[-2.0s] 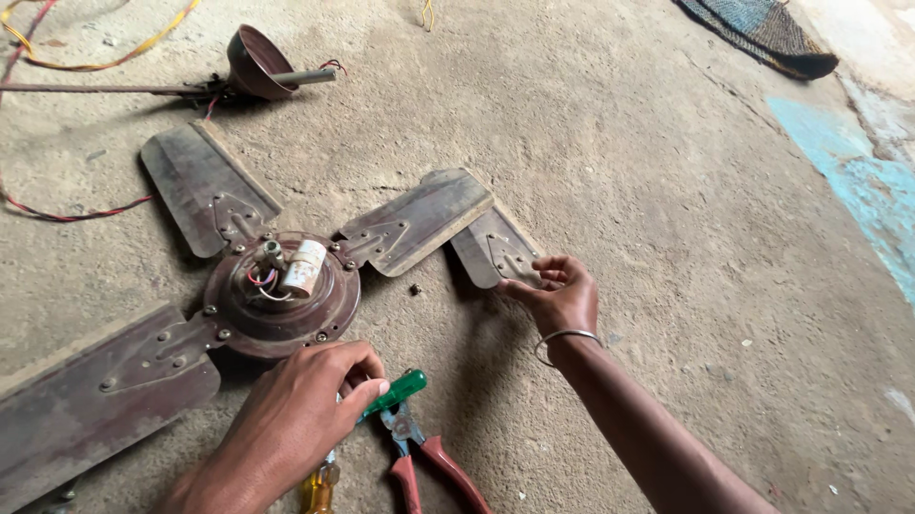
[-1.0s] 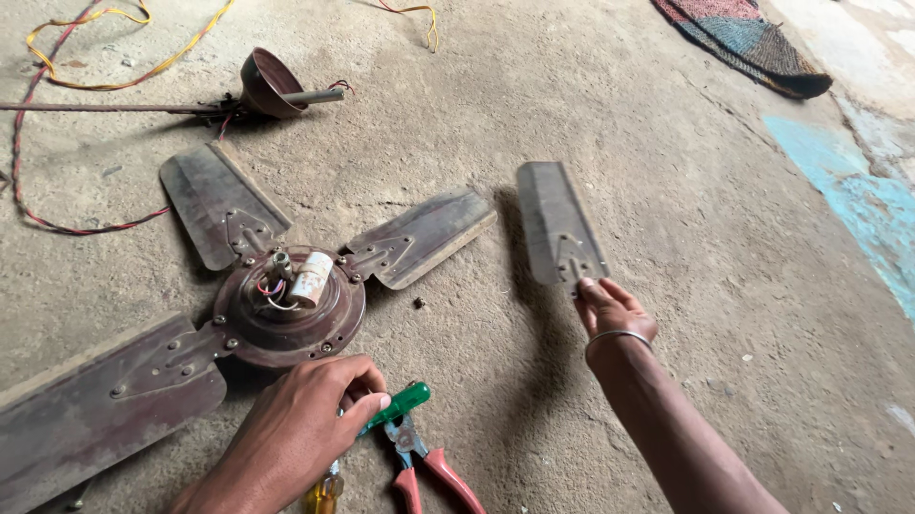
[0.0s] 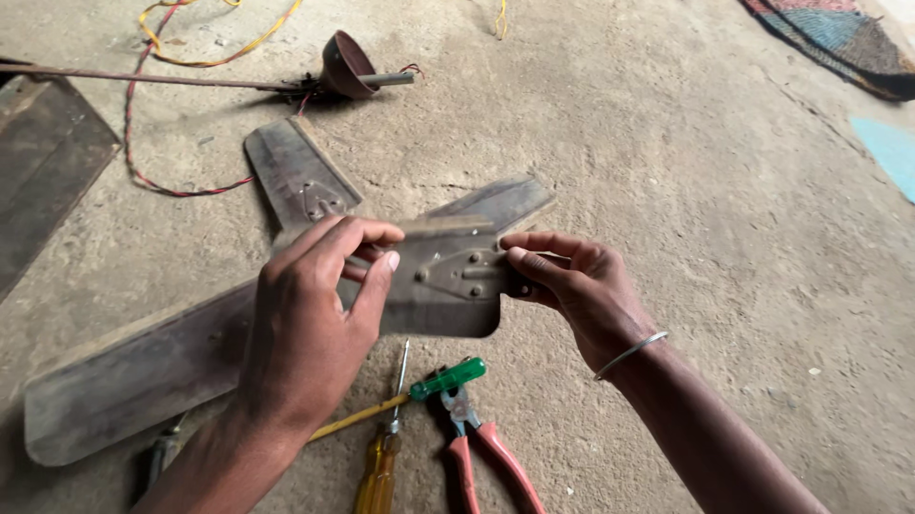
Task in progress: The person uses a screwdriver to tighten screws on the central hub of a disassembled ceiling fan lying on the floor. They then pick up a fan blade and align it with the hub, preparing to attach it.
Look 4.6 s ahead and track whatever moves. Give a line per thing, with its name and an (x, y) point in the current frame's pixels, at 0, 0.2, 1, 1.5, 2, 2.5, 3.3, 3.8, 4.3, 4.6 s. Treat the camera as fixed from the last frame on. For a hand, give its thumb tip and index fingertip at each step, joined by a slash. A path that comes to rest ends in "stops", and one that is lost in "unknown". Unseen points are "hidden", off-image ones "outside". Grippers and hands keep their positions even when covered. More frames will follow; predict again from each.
loose metal fan blade: (407, 278) (376, 387) (387, 431) (364, 298) (352, 286) (331, 284) (300, 279) (302, 271) (299, 249) (284, 238)
left hand: (391, 266)/(395, 242) (401, 290)/(388, 257) (373, 306)/(380, 314) (240, 265)/(241, 260) (206, 279)/(227, 270) (179, 284)/(198, 273) (149, 296)/(161, 288) (156, 288)/(175, 279) (137, 262)/(161, 252) (111, 261)/(135, 249)
right hand: (518, 259)/(510, 249) (476, 279)/(464, 277) (422, 295)/(424, 312) (431, 288)/(426, 295) (466, 236)/(446, 258) (461, 244)/(450, 253) (428, 289)/(423, 279) (421, 293)/(422, 292) (452, 233)/(435, 254) (471, 215)/(450, 225)

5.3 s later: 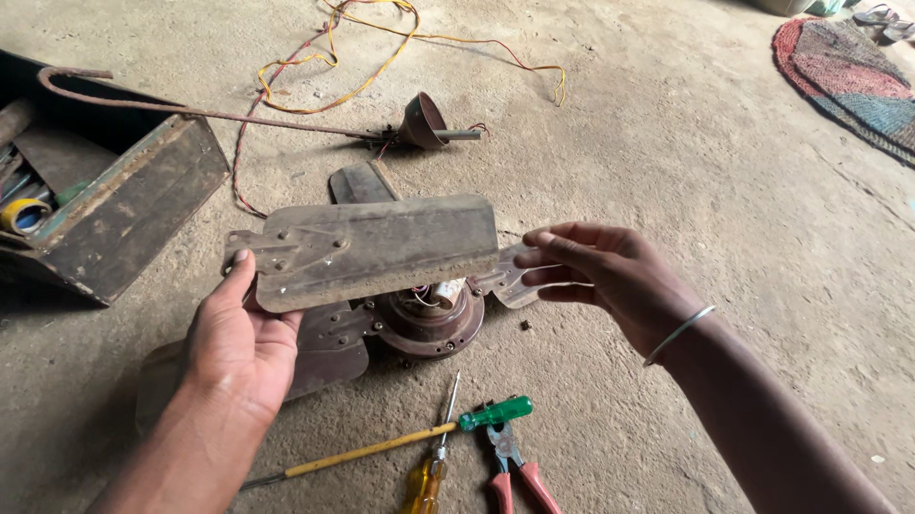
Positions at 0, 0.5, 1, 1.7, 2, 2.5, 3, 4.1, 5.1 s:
loose metal fan blade: (372, 251) (419, 249) (471, 216) (456, 176) (443, 157) (419, 124) (413, 121) (408, 161) (403, 257)
left hand: (240, 252)/(254, 245) (299, 228)/(316, 223) (385, 223)/(409, 222) (389, 190)/(409, 213) (372, 161)/(394, 177) (329, 116)/(351, 149) (324, 117)/(350, 148) (344, 162)/(343, 184) (382, 253)/(392, 247)
right hand: (547, 238)/(528, 242) (516, 254)/(500, 254) (612, 193)/(582, 223) (608, 175)/(577, 205) (607, 155)/(579, 192) (603, 135)/(571, 161) (608, 135)/(586, 164) (591, 166)/(555, 171) (550, 261)/(532, 275)

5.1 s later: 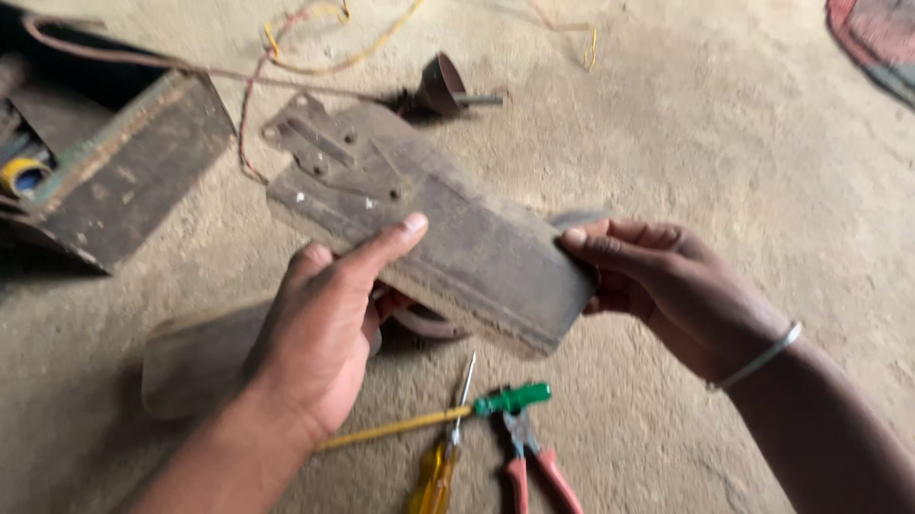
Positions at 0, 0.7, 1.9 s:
loose metal fan blade: (429, 228) (430, 264) (428, 274)
ceiling fan hub with three blades: (429, 307) (452, 258) (452, 248)
left hand: (409, 224)/(419, 217) (429, 270)/(428, 261) (423, 281)/(430, 273)
right hand: (587, 239)/(565, 253) (535, 272)/(533, 255) (535, 303)/(519, 293)

